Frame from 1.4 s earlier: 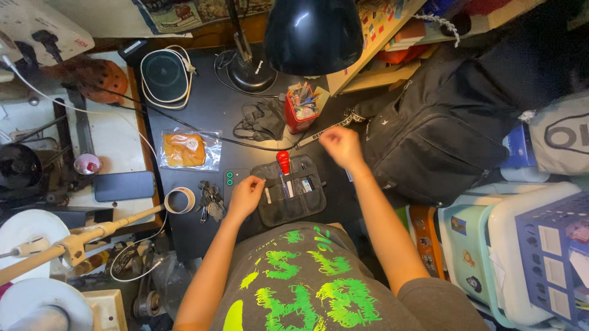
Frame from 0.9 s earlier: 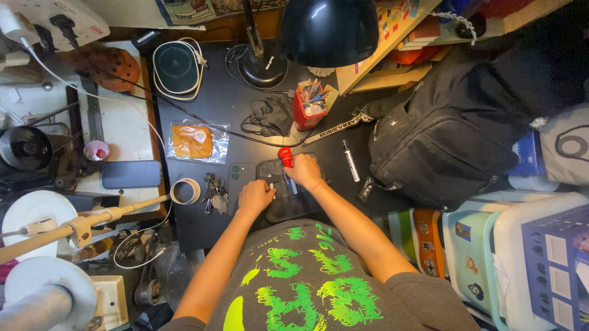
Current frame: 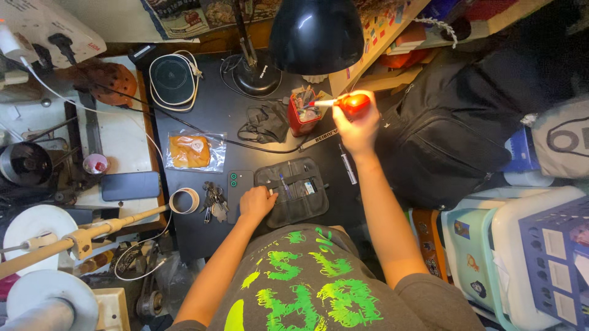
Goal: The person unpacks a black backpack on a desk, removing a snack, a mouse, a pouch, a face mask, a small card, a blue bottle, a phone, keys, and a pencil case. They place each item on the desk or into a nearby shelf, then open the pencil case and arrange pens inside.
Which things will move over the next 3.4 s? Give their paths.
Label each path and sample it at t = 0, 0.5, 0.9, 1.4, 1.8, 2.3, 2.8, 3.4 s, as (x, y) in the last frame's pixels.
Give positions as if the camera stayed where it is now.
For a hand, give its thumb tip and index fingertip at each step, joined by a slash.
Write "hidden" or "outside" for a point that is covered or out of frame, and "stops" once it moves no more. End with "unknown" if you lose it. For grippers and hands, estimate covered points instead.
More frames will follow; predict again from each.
pen with red bulb top: (350, 103) (319, 87) (311, 92) (307, 95) stops
short whitish pen: (271, 192) (271, 192) (271, 192) (271, 192) (270, 178) (268, 157) (322, 107) (313, 102)
left hand: (276, 195)/(266, 198) (276, 196)/(266, 199) (276, 195)/(266, 198) (264, 202)/(256, 197) (269, 212)/(258, 190) (269, 212)/(260, 188) stops
right hand: (334, 107)/(347, 97) (313, 95)/(325, 72) (307, 101)/(316, 78) (274, 174)/(278, 172) (260, 190)/(272, 182) (273, 149)/(274, 147) (331, 105)/(333, 100) (318, 102)/(322, 101)

